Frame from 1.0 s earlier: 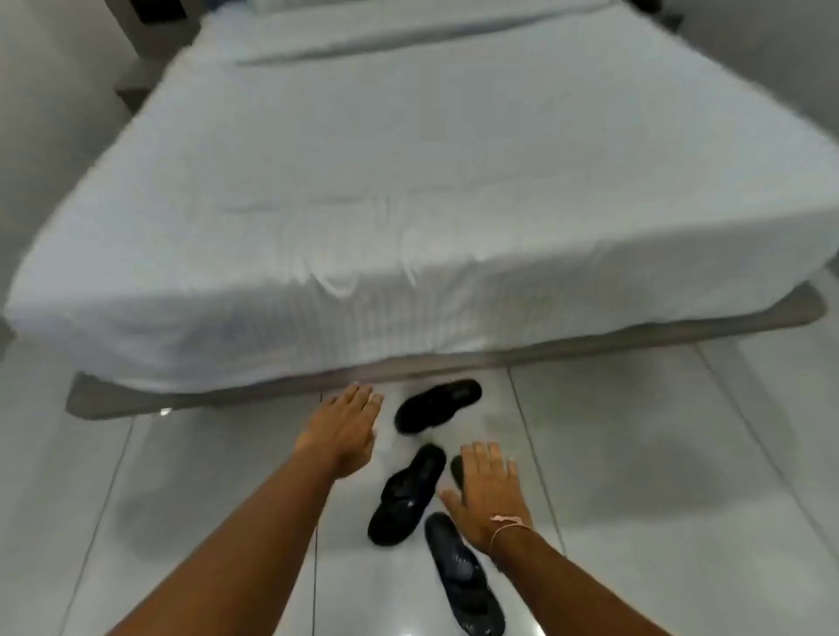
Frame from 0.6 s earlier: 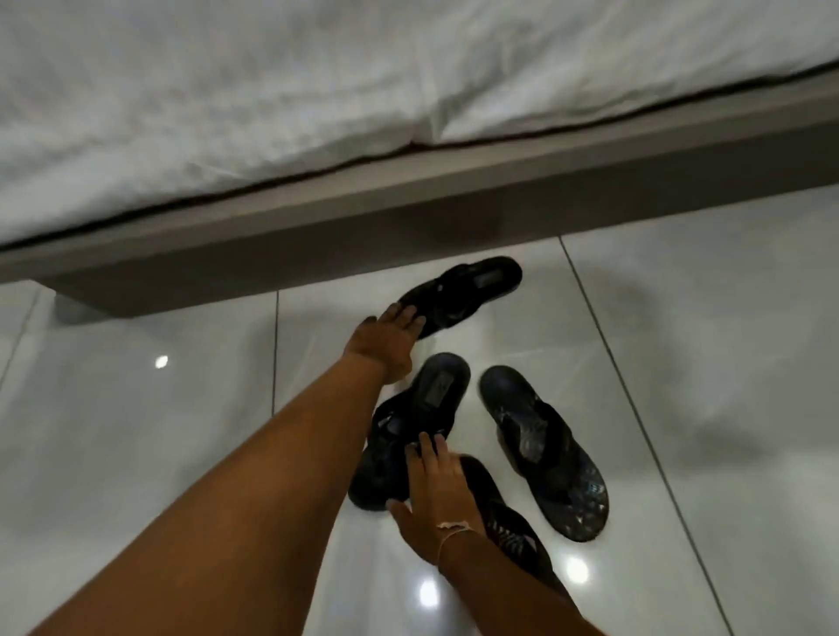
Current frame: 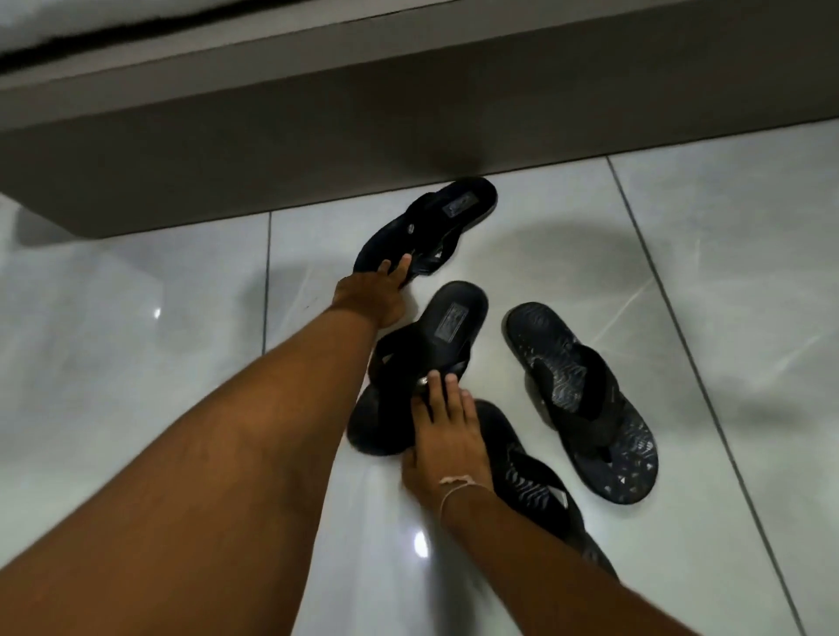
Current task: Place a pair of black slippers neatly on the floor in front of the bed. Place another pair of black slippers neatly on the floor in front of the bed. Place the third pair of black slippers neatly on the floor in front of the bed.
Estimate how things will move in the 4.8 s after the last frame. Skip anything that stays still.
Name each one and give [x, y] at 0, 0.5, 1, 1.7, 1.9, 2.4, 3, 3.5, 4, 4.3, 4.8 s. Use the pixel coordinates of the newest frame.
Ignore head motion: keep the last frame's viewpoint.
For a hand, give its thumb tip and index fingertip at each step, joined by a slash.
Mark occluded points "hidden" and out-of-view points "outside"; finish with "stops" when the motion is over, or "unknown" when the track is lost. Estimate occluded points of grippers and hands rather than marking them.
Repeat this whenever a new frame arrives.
black flip-flop with heel label and metal stud: [425, 233] [243, 427] [219, 489] [224, 492] [224, 492] [224, 492] hidden hidden [224, 507] [223, 497] [142, 566]
black flip-flop with heel label and metal stud: [418, 366] [314, 474] [302, 478] [316, 471] [316, 471] [316, 471] [316, 471] [316, 471] [316, 471] [305, 476] [224, 551]
black flip-flop with patterned footbed: [537, 496] [537, 496] [537, 496] [549, 486] [580, 494] [704, 500] [834, 489] outside [804, 524] stops
black flip-flop with patterned footbed: [582, 403] [582, 403] [582, 403] [649, 460] [652, 471] [783, 484] outside outside hidden hidden hidden
left hand: [395, 299]/[404, 256] [239, 548]/[240, 472] outside/[216, 549] [565, 555]/[548, 441] [585, 563]/[585, 448] [698, 564]/[706, 446] [813, 552]/[811, 433] [834, 548]/[820, 417] [253, 538]/[217, 430] [199, 582]/[208, 474] outside/[130, 538]
right hand: [413, 442]/[416, 383] [327, 565]/[325, 495] [350, 567]/[333, 507] [668, 499]/[653, 446] [663, 509]/[646, 456] [804, 571]/[764, 478] outside outside [384, 561]/[394, 467] [316, 542]/[308, 452] [248, 622]/[231, 529]

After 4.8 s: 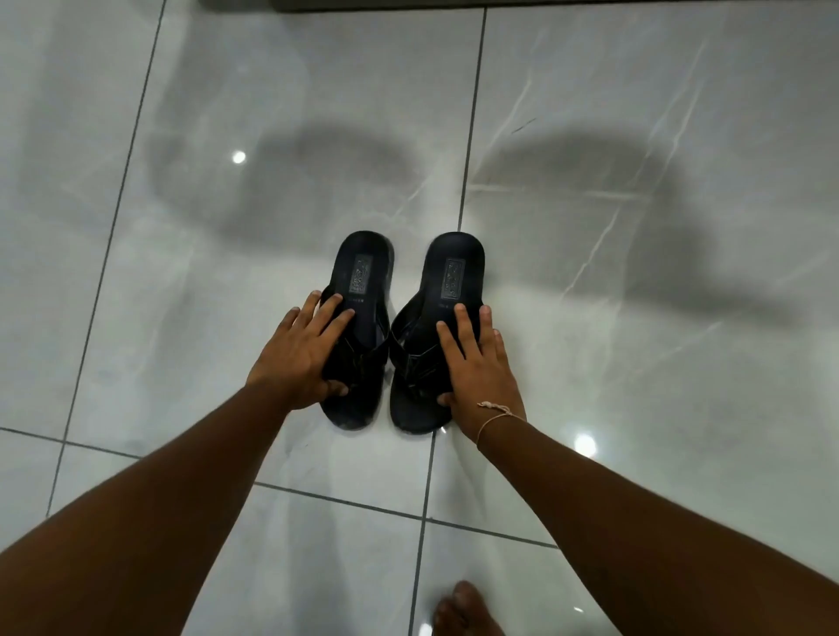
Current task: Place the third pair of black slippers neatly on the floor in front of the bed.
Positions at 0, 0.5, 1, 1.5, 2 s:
black flip-flop with heel label and metal stud: [357, 330] [341, 333] [328, 336] [385, 337] hidden
black flip-flop with heel label and metal stud: [437, 333] [418, 334] [406, 338] [462, 341] hidden
left hand: [349, 391]/[348, 305] [330, 395]/[332, 308] [317, 399]/[320, 313] [712, 445]/[707, 335] outside
right hand: [444, 395]/[444, 317] [427, 394]/[424, 318] [413, 400]/[411, 320] [764, 453]/[791, 371] outside

